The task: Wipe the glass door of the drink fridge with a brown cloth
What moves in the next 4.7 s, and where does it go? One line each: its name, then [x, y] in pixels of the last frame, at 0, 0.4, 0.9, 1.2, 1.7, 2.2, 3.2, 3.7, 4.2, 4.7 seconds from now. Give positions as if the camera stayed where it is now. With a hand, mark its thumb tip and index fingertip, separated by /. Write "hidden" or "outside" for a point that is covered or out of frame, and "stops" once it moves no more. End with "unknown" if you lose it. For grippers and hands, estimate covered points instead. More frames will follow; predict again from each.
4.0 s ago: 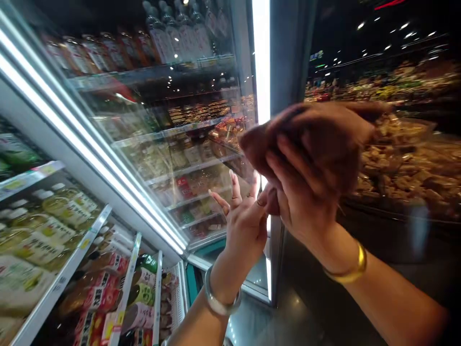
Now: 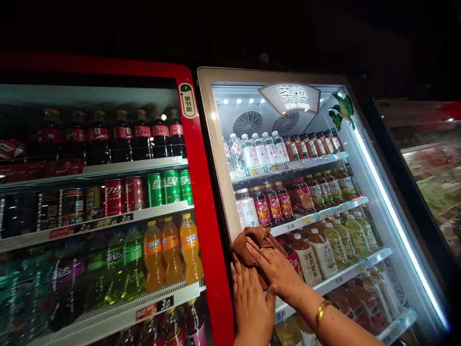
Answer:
brown cloth: [256, 248] [281, 205] [274, 201] [307, 203] [290, 185] [295, 187] [339, 187] [348, 184] [346, 193] [357, 214]
left hand: [274, 284]/[251, 263] [297, 237]/[275, 224] [275, 227]/[257, 208] [280, 231]/[268, 211] [280, 200]/[268, 186] [281, 193]/[275, 183] [308, 197]/[304, 182] [331, 199]/[326, 184] [336, 211]/[328, 198] [344, 229]/[338, 216]
right hand: [253, 269]/[246, 243] [279, 225]/[274, 206] [275, 217]/[267, 199] [304, 218]/[298, 199] [288, 198]/[281, 183] [294, 200]/[285, 185] [334, 198]/[329, 183] [346, 196]/[340, 181] [346, 204]/[338, 190] [352, 227]/[353, 210]

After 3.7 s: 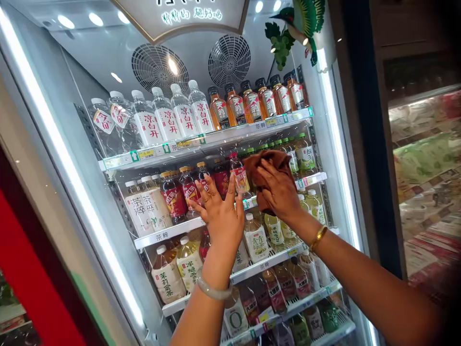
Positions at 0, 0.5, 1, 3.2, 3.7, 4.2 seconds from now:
brown cloth: [268, 173] [264, 186] [272, 215] hidden [290, 234] hidden
left hand: [236, 197]/[232, 177] [244, 212]/[239, 194] [256, 232]/[255, 214] [293, 226]/[289, 206] [261, 249]/[259, 225] [235, 249]/[235, 227]
right hand: [264, 190]/[255, 170] [262, 201]/[250, 184] [263, 232]/[265, 212] unknown

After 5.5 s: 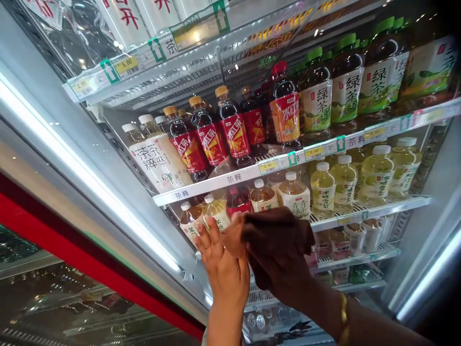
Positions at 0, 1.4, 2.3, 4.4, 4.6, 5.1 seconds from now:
brown cloth: [272, 238] [206, 222] [304, 220] outside outside outside
left hand: [234, 240]/[231, 220] [175, 243]/[164, 220] [256, 251]/[266, 231] [391, 203]/[431, 161] [429, 184]/outside [410, 225]/[456, 196]
right hand: [266, 259]/[249, 244] [203, 257]/[183, 240] [278, 250]/[278, 231] [424, 202]/[432, 172] [458, 173]/outside [441, 231]/outside

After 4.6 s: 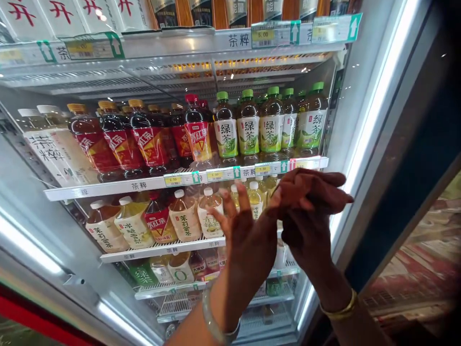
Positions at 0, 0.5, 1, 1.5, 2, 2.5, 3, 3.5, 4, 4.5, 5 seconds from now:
brown cloth: [311, 195] [305, 242] [296, 265] [277, 269] [246, 261] [170, 259] [98, 284] [87, 295] [76, 296] [57, 250] [31, 223]
left hand: [265, 220]/[279, 192] [266, 250]/[282, 232] [261, 268]/[273, 251] [224, 267]/[231, 253] [187, 269]/[188, 253] [127, 269]/[113, 255] [86, 290]/[81, 269] [72, 299]/[63, 277] [80, 290]/[85, 266] [57, 268]/[35, 243] [28, 250]/outside
right hand: [286, 215]/[292, 193] [285, 258]/[290, 246] [281, 280]/[280, 267] [262, 282]/[260, 273] [232, 281]/[224, 270] [160, 282]/[141, 270] [89, 308]/[64, 294] [74, 321]/[53, 307] [71, 313]/[43, 301] [29, 287]/[21, 264] [25, 257]/outside

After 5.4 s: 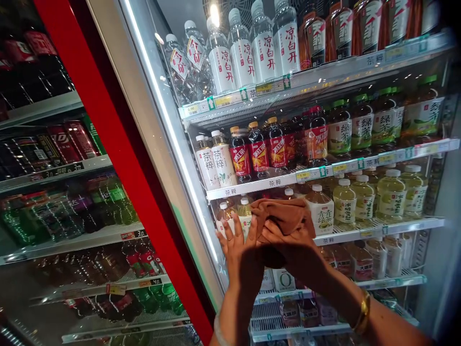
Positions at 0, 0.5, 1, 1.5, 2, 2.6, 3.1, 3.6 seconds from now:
brown cloth: [282, 220] [307, 182] [302, 170] hidden hidden outside outside outside
left hand: [250, 239]/[253, 215] [266, 209]/[265, 185] [272, 193]/[273, 169] [317, 202]/[324, 175] [384, 192]/[399, 160] outside [440, 193]/outside [429, 220]/[446, 188]
right hand: [274, 240]/[258, 229] [301, 209]/[285, 193] [308, 196]/[290, 180] unknown

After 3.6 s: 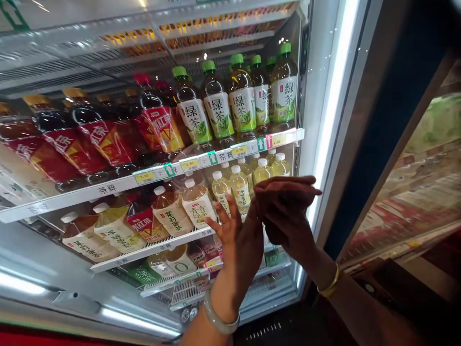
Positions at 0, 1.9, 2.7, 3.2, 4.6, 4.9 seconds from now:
brown cloth: [285, 197] hidden [287, 262] [284, 267] [280, 268] [270, 275]
left hand: [252, 225]/[255, 200] [259, 265]/[266, 266] [268, 276]/[266, 264] [267, 277]/[267, 268] [250, 279]/[253, 281] [242, 289]/[242, 289]

